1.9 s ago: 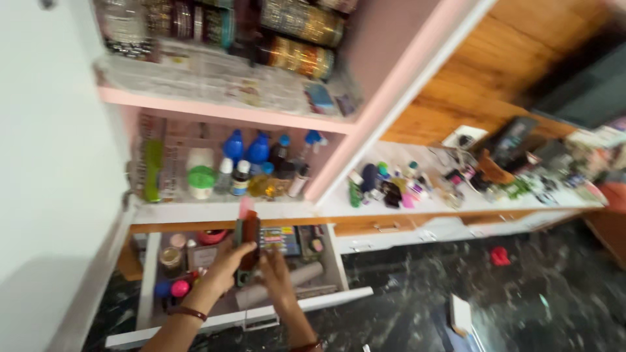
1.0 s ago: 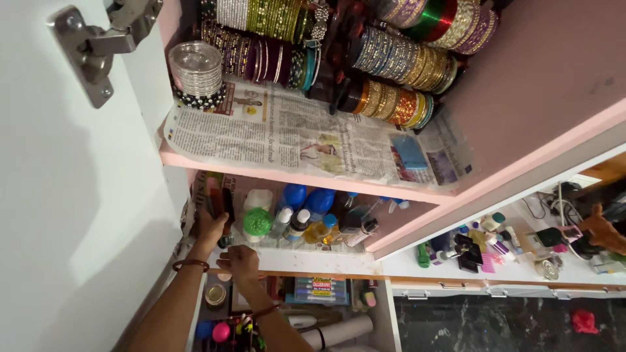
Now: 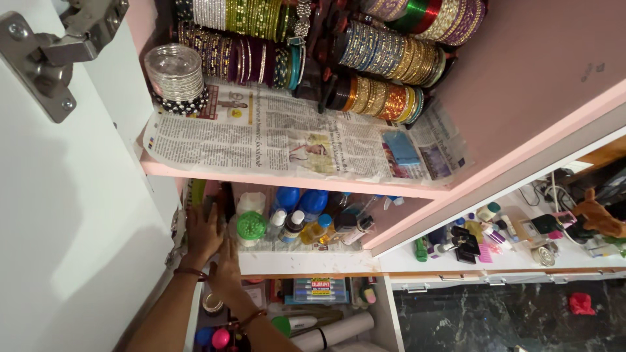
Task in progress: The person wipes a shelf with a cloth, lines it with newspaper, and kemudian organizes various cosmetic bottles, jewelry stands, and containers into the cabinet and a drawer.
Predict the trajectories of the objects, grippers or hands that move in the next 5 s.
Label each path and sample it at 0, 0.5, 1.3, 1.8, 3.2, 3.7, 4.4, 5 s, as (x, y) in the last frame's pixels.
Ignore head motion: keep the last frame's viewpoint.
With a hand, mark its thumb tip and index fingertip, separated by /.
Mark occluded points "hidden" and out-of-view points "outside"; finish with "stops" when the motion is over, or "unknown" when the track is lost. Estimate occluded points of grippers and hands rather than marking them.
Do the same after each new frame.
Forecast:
pink wide-tooth comb: (486, 252) (486, 252) (486, 252) (486, 252) (426, 291) (219, 223) (216, 195) (209, 203)
left hand: (224, 222)/(215, 202) (224, 225)/(214, 206) (441, 319)/(445, 308) (465, 310)/(467, 301) (427, 288)/(416, 292) (221, 248)/(210, 229) (213, 208)/(206, 200) (209, 223)/(200, 206)
right hand: (212, 265)/(228, 235) (241, 285)/(246, 262) (480, 302)/(487, 297) (469, 262)/(481, 254) (463, 322)/(468, 318) (302, 330)/(302, 318) (323, 318)/(323, 308) (328, 321)/(329, 312)

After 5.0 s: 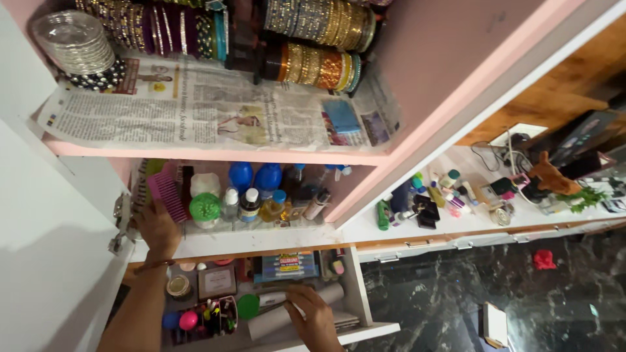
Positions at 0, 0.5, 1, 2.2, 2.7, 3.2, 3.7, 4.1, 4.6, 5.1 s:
pink wide-tooth comb: (168, 195) (145, 195) stops
left hand: (168, 215)/(157, 199) (253, 254)/(251, 241) (333, 278)/(334, 266) (212, 289)/(204, 278) (144, 293)/(136, 283) (178, 254)/(172, 241) (185, 243)/(182, 235) (183, 226)/(180, 217) (219, 63)/(233, 63) (214, 39)/(236, 35)
right hand: (287, 305)/(288, 295) (333, 316)/(335, 306) (414, 260)/(417, 256) (426, 183)/(435, 172) (333, 183)/(335, 172) (360, 164)/(362, 158) (314, 210)/(314, 203) outside outside outside

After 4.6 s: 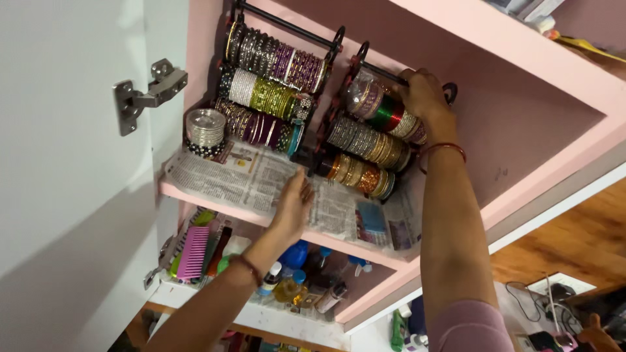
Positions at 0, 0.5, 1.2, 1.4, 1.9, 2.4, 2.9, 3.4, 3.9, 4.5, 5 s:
stack of black pouches: (460, 351) (460, 351) (460, 351) (460, 351) (460, 351) (446, 343) (451, 348) outside outside outside outside
left hand: (302, 170)/(307, 171) (300, 155)/(313, 154) (363, 351)/(357, 320) outside outside outside outside outside outside outside/(225, 342) outside
right hand: (394, 87)/(397, 79) (403, 84)/(400, 74) outside outside outside outside/(460, 344) outside/(465, 351) outside outside outside outside

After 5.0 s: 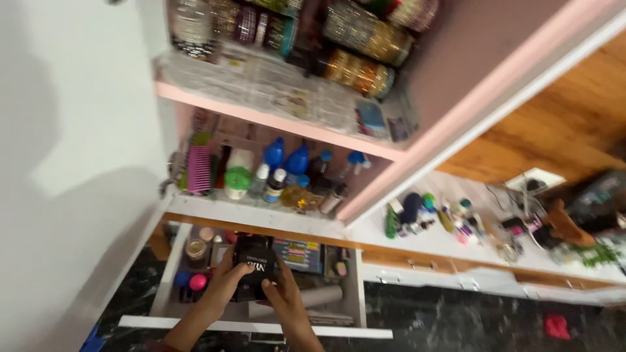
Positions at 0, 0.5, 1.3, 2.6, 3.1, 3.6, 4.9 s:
stack of black pouches: (254, 265) (361, 276) (369, 229) (379, 217) stops
white jar with teal lid: (463, 207) (463, 207) (463, 207) (463, 207) (463, 207) (478, 203) (503, 204)
purple and white tube: (475, 237) (475, 237) (475, 237) (475, 237) (475, 237) (479, 231) (481, 225)
left hand: (250, 265)/(245, 245) (351, 280)/(353, 280) (366, 235)/(358, 236) (393, 257)/(375, 238) (455, 215)/(464, 200) (428, 208)/(423, 202) (441, 215)/(441, 206)
right hand: (266, 280)/(275, 259) (362, 290)/(365, 275) (444, 246)/(441, 242) (434, 234)/(438, 233) (454, 216)/(457, 208) (453, 212)/(454, 202) (448, 224)/(449, 215)

